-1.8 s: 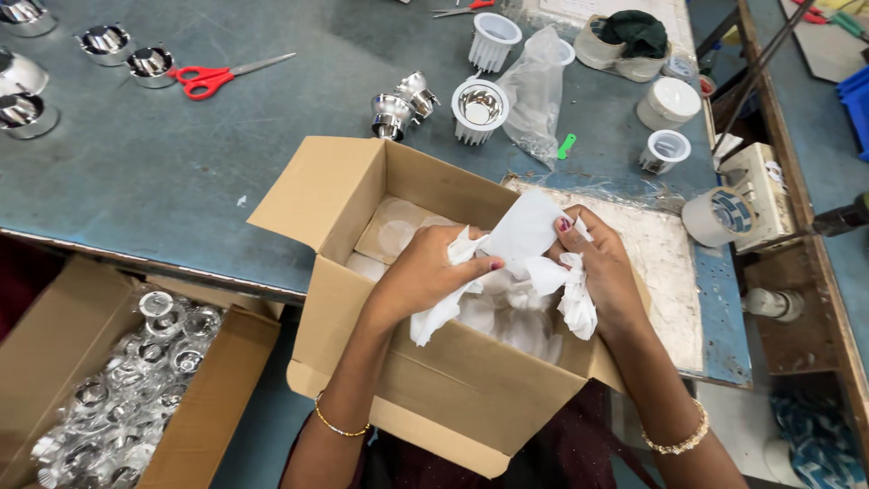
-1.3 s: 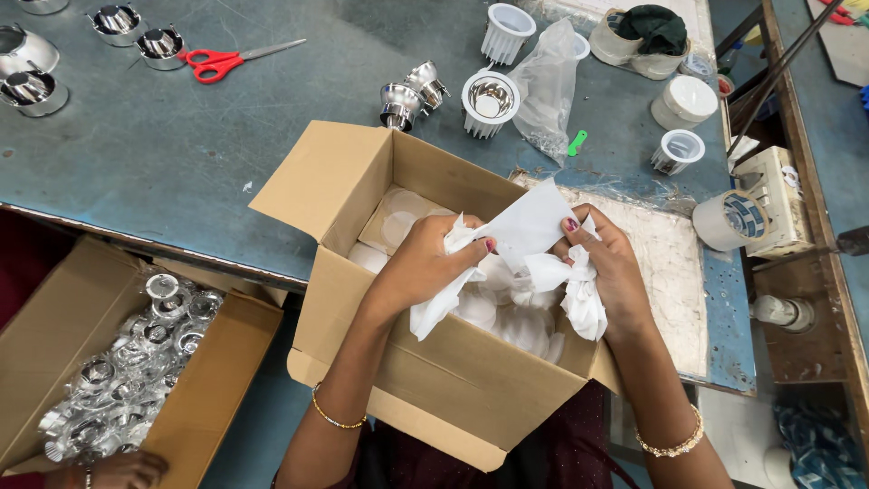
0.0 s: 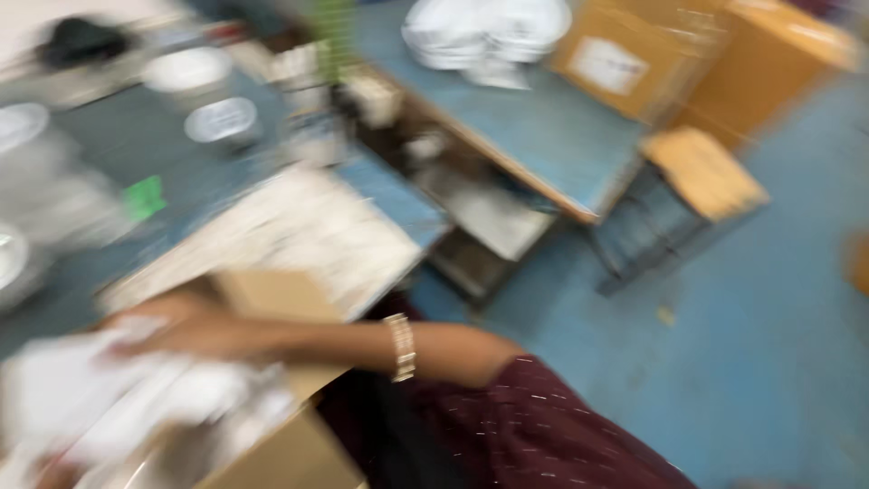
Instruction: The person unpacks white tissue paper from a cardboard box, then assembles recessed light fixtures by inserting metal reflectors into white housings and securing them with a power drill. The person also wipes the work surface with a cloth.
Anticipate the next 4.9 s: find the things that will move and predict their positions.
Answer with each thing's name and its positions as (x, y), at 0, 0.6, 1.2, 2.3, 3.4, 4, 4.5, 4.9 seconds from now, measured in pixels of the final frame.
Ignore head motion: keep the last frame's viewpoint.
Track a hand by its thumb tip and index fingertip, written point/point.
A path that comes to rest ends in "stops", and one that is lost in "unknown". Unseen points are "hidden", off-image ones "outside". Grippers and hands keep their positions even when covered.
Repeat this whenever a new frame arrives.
white tissue paper: (122, 394) (145, 383) (169, 385) (136, 388) (53, 366) outside outside outside
left hand: (66, 440)/(48, 439) (60, 430)/(68, 435) (6, 446)/(16, 451) (68, 367)/(70, 348) (15, 334)/(29, 292) outside outside outside
right hand: (84, 357)/(84, 347) (159, 328)/(178, 332) (189, 338)/(190, 329) (75, 347)/(79, 335) outside unknown

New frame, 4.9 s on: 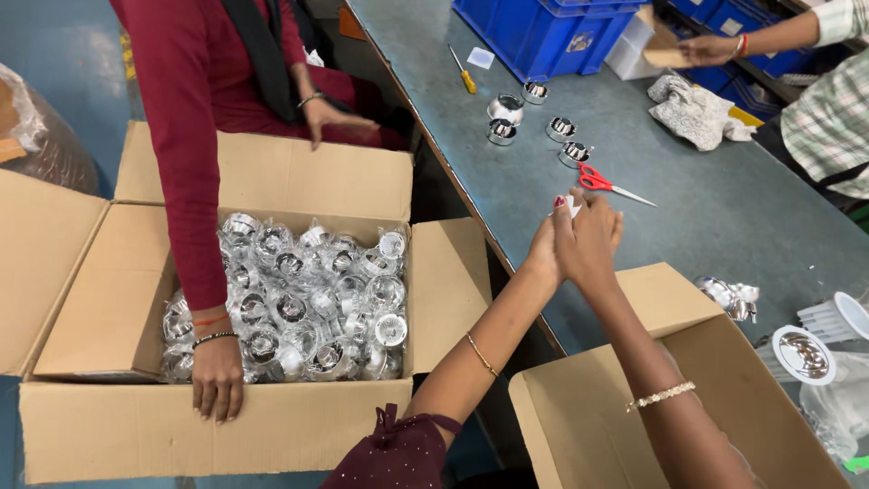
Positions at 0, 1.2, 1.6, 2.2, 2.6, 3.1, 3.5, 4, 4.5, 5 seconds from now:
white tissue paper: (569, 205) (338, 125) (334, 135) (327, 149) (331, 143) (311, 136) (344, 122) (369, 136) (369, 136) hidden
small open cardboard box: (665, 407) (665, 407) (649, 473) (672, 395) (615, 138) (560, 105) (563, 121) stops
left hand: (575, 182)/(595, 178) (299, 101)/(330, 92) unknown
right hand: (561, 206)/(573, 199) (802, 419)/(810, 412) outside outside (733, 199)/(708, 198) (607, 117)/(609, 124) (650, 207)/(635, 229) (572, 272)/(593, 241) (561, 282)/(574, 244) (548, 343)/(565, 289)

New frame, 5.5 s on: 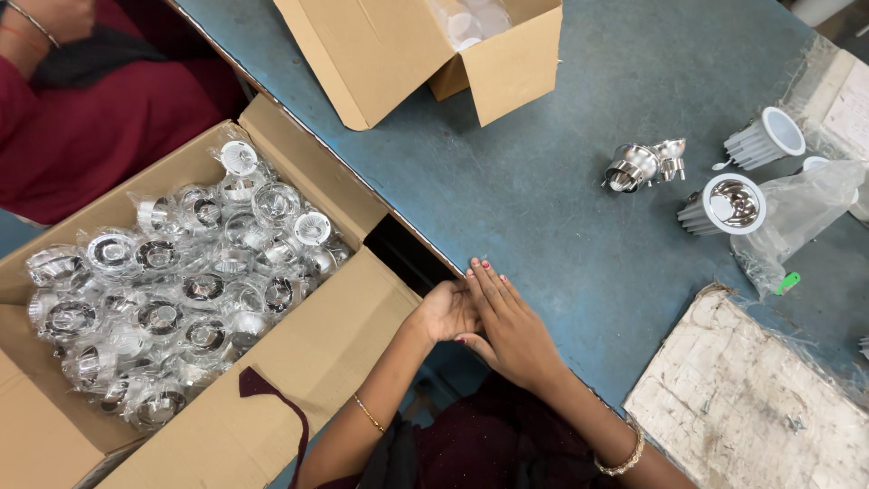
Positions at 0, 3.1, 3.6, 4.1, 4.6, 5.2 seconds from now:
left hand: (471, 276)/(496, 280) outside outside outside outside outside

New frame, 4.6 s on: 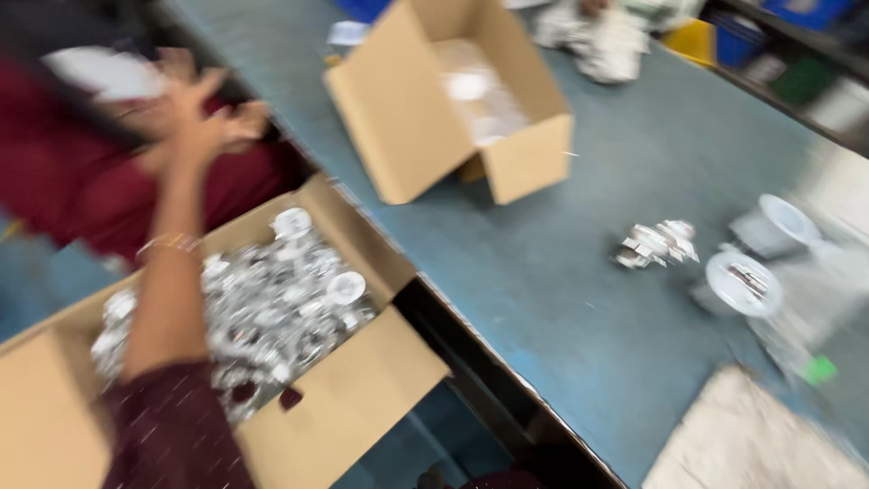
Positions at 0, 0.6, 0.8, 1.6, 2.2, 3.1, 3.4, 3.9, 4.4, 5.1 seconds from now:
white light housing: (777, 225) (777, 225) (777, 225) (785, 240) outside outside outside (746, 484) outside outside
chrome reflector: (642, 246) (642, 246) (642, 246) (642, 246) (642, 246) (654, 432) outside outside outside outside
left hand: (235, 88)/(229, 43) outside unknown
right hand: (795, 452)/(760, 449) outside outside (796, 255)/(804, 249) outside outside outside outside outside outside

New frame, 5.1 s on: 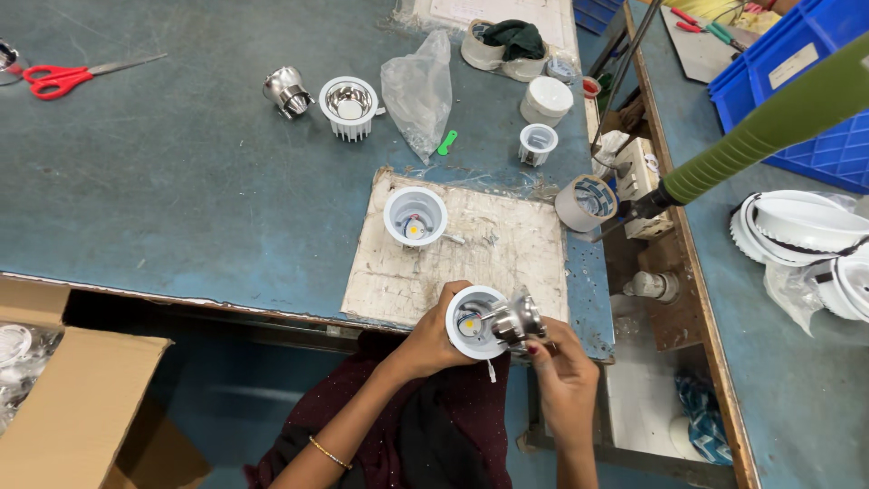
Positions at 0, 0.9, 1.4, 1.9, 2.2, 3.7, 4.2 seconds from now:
white light housing: (478, 322) (484, 317) (478, 317) (485, 316) (432, 304) (187, 196) (174, 210)
chrome reflector: (516, 321) (487, 315) (484, 315) (492, 313) (441, 302) hidden (213, 227)
clear plastic bag: (420, 92) (420, 92) (420, 92) (420, 92) (420, 92) outside outside
left hand: (489, 358)/(476, 291) (485, 347)/(476, 285) (489, 354)/(478, 286) (490, 352)/(480, 282) (442, 335)/(431, 268) (199, 212)/(155, 185) (213, 233)/(164, 182)
right hand: (532, 347)/(529, 331) (468, 346)/(470, 315) (462, 348)/(472, 321) (473, 332)/(487, 271) (440, 110)/(479, 69) outside (255, 218)/(217, 171)

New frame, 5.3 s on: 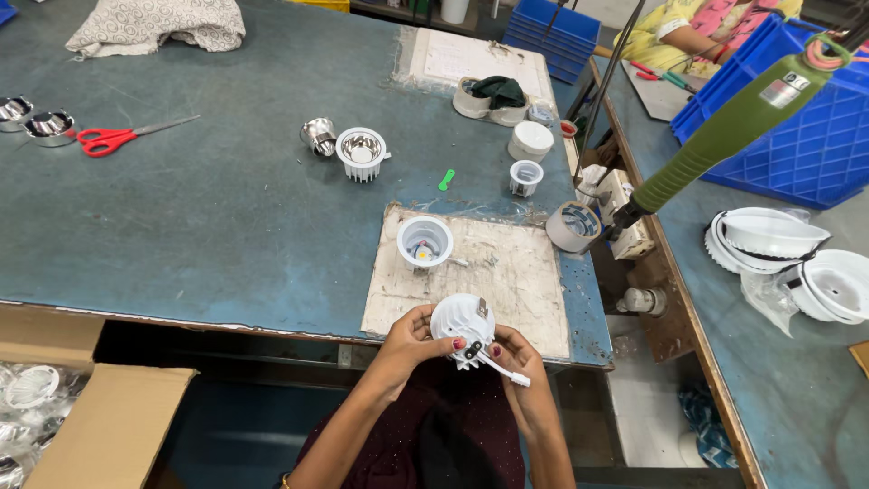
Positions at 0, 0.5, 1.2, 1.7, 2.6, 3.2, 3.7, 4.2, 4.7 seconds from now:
white light housing: (462, 327) (454, 330) (374, 334) (415, 314) (464, 313) stops
left hand: (459, 345)/(449, 311) (445, 339)/(459, 314) (345, 337)/(370, 314) (395, 310)/(416, 297) (459, 299)/(466, 300) (464, 316)/(473, 306) (465, 312)/(475, 301) (468, 314)/(478, 306) (468, 305)/(478, 305)
right hand: (492, 344)/(483, 329) (492, 338)/(476, 331) (445, 299)/(448, 286) (467, 287)/(465, 278) (507, 334)/(509, 324) (489, 314)/(491, 307) (475, 312)/(475, 301) (481, 317)/(474, 301) (501, 301)/(493, 296)

